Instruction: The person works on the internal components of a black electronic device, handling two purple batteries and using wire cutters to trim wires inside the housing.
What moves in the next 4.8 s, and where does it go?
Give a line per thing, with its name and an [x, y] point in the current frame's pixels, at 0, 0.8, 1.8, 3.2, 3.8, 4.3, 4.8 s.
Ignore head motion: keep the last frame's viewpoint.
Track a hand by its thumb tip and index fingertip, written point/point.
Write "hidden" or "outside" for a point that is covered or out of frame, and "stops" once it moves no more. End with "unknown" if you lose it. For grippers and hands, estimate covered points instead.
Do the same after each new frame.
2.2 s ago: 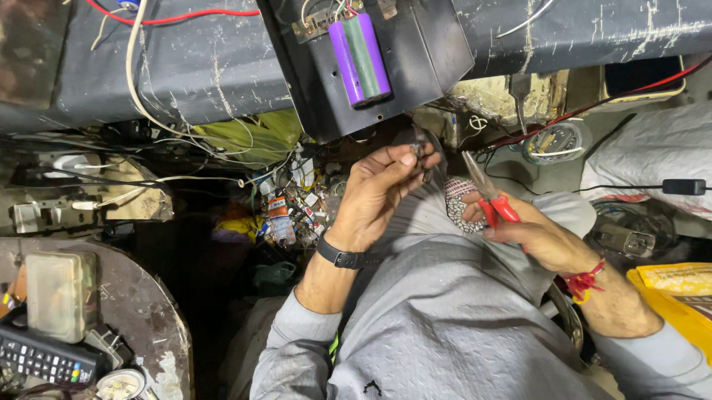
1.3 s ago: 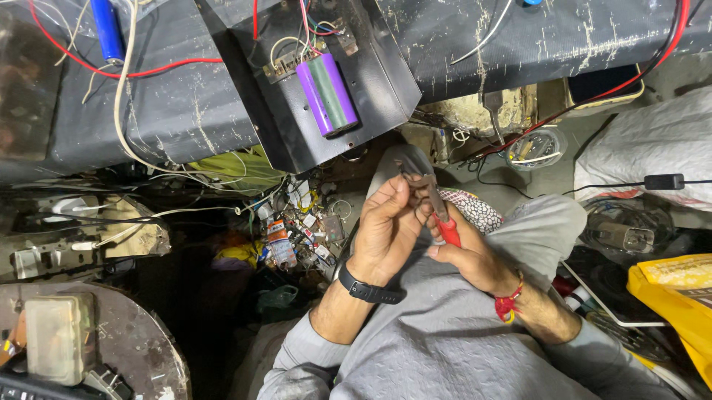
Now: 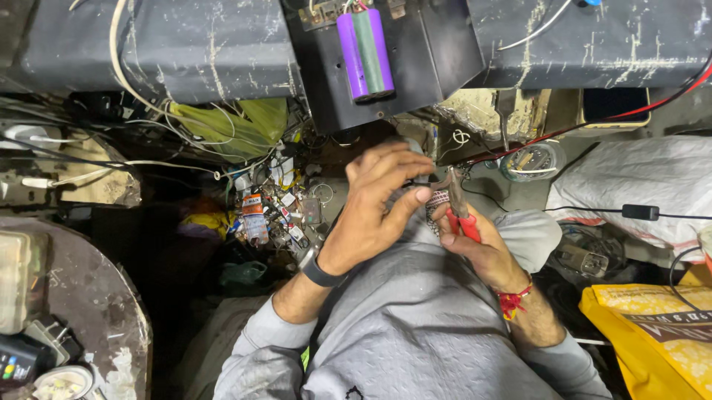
red-handled pliers: [461, 213] [468, 210] [414, 134] [413, 126] [425, 131] [434, 134] [469, 223]
slotted metal strip bracket: [432, 183] [436, 167] [365, 45] [361, 50] [389, 50] [396, 53] [434, 183]
left hand: [424, 197]/[422, 176] [418, 196]/[414, 156] [353, 146]/[320, 94] [358, 140]/[336, 85] [387, 120]/[394, 53] [397, 150]/[408, 96] [448, 240]/[423, 192]
right hand: [445, 240]/[439, 219] [473, 242]/[443, 225] [404, 166]/[371, 151] [422, 131]/[381, 154] [423, 140]/[393, 161] [423, 185]/[400, 174] [456, 274]/[441, 230]

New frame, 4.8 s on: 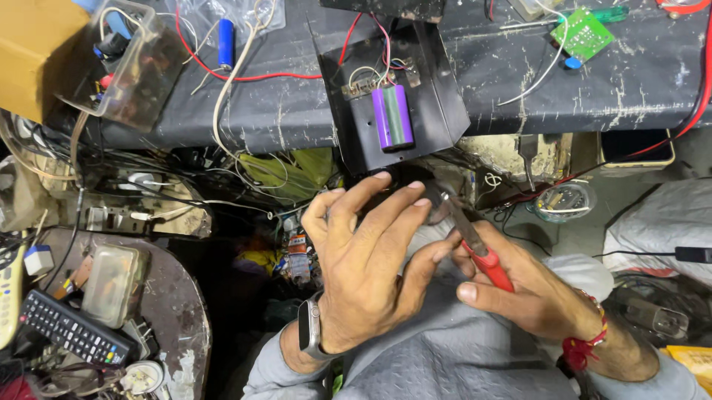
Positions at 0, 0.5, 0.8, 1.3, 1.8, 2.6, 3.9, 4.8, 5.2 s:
red-handled pliers: [476, 247] [473, 244] [478, 249] [474, 262] [472, 263] [472, 263] [468, 237] [474, 234] outside
slotted metal strip bracket: [438, 206] [435, 227] [446, 229] [442, 234] [444, 237] [451, 251] [446, 216] [426, 202] [419, 177]
left hand: [440, 241]/[418, 202] [433, 241]/[425, 233] [434, 242]/[430, 237] [433, 245]/[427, 238] [430, 249]/[427, 242] [438, 261]/[435, 249] [447, 230]/[436, 230] [419, 215]/[413, 213] [410, 201]/[416, 182]
right hand: [464, 290]/[453, 252] [456, 261]/[456, 212] [445, 256]/[448, 237] [457, 300]/[441, 256] [445, 274]/[451, 263] [440, 262]/[449, 259] [457, 246]/[467, 218] [463, 253]/[481, 215] [671, 127]/[704, 101]

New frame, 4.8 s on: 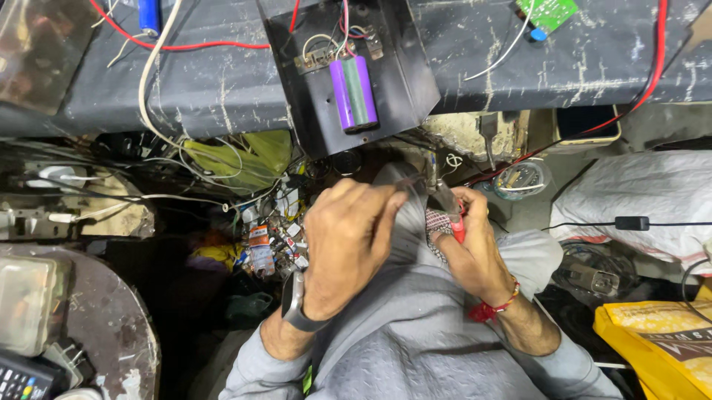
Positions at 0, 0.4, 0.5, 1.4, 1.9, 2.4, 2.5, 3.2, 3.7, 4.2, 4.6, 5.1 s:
red-handled pliers: [451, 211] [706, 38] [699, 6] [680, 14] stops
slotted metal strip bracket: [408, 182] [403, 156] [413, 153] [354, 85] [356, 83] [373, 84] [373, 84] [389, 85] [380, 87] [363, 84] [366, 87] [365, 92]
left hand: [402, 197]/[394, 195] [394, 183]/[399, 161] [399, 183]/[403, 159] [314, 178]/[292, 172] [378, 165]/[349, 127] [390, 161]/[329, 103] [390, 160]/[330, 99] [385, 156]/[340, 93] [386, 160]/[338, 101] [378, 159]/[334, 111] [372, 164]/[340, 110] [361, 151]/[343, 102]
right hand: [441, 232]/[459, 192] [647, 95]/[678, 68] [659, 56]/[693, 26] [386, 106]/[379, 87] [401, 107]/[380, 69] [421, 133]/[425, 62] [416, 140]/[422, 64] [405, 150]/[412, 93] [403, 147]/[411, 90] [398, 141]/[407, 75] [397, 137]/[416, 71] [397, 140]/[412, 78]

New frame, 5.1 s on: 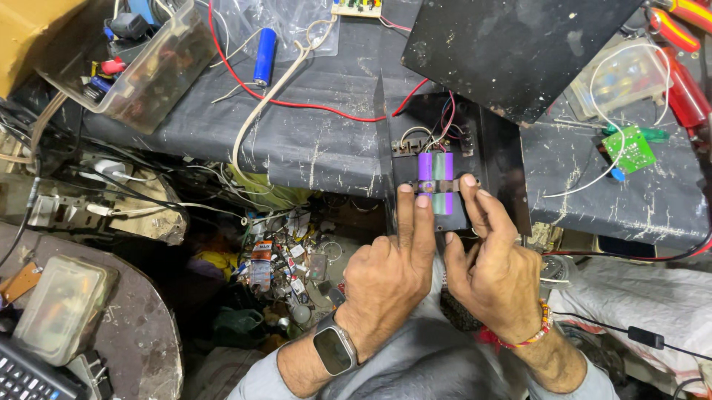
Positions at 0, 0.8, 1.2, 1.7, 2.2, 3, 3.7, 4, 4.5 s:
left hand: [417, 236]/[417, 195] [414, 231]/[418, 190] [412, 234]/[422, 187] [406, 245]/[415, 188] [409, 245]/[409, 195] [426, 244]/[412, 194] [430, 256]/[408, 195] [437, 258]/[427, 220] [436, 261]/[425, 236]
right hand: [454, 234]/[487, 190] [460, 238]/[501, 189] [466, 246]/[496, 203] [467, 241]/[496, 195] [457, 233]/[491, 180] [463, 240]/[500, 186] [449, 237]/[485, 181] [449, 235]/[480, 177] [461, 234]/[489, 182]

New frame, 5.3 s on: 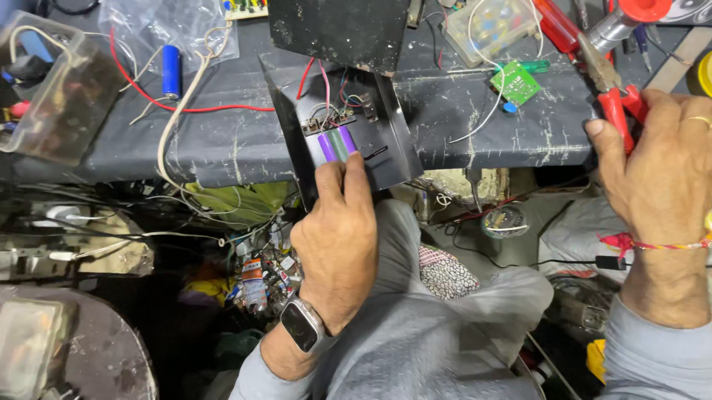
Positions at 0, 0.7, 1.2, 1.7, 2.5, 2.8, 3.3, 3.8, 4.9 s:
red-handled pliers: [613, 94] [470, 287] [455, 275] [454, 275] [446, 276] [447, 290] [449, 281] [448, 281] [429, 270]
slotted metal strip bracket: [343, 166] [433, 249] [432, 253] [440, 260] [433, 254] [434, 262] [427, 249] [424, 252] [416, 255]
left hand: [354, 200]/[352, 158] [421, 269]/[429, 246] [416, 265]/[421, 251] [421, 268]/[426, 258] [427, 262]/[426, 248] [426, 272]/[429, 260] [421, 260]/[420, 248] [419, 258]/[421, 251] [424, 255]/[410, 266]
right hand: [603, 130]/[645, 107] [464, 301]/[458, 272] [456, 285]/[448, 253] [445, 281]/[449, 262] [433, 277]/[444, 272] [425, 298]/[440, 290] [435, 285]/[439, 265] [435, 292]/[443, 285] [425, 266]/[430, 262]

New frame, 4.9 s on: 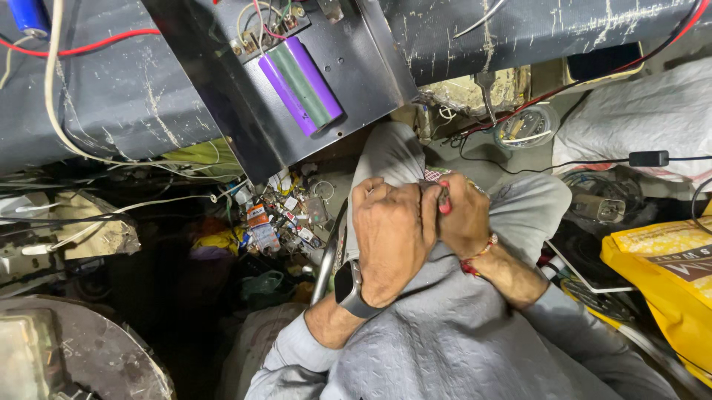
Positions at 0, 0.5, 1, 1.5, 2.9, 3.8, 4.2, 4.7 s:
red-handled pliers: [443, 200] [429, 186] [431, 193] [446, 187] [444, 219] stops
slotted metal strip bracket: [426, 186] [411, 175] [397, 180] [418, 184] [412, 197] [422, 196] [422, 201] [419, 207]
left hand: [437, 190]/[419, 204] [413, 191]/[409, 182] [395, 194]/[399, 190] [414, 202]/[415, 194] [404, 205]/[413, 197] [417, 206]/[417, 199] stops
right hand: [437, 193]/[442, 188] [422, 184]/[431, 169] [426, 201]/[436, 171] [440, 196]/[449, 171] [431, 232]/[439, 220] [422, 242]/[435, 234] [431, 243]/[427, 229] [423, 241]/[433, 231]

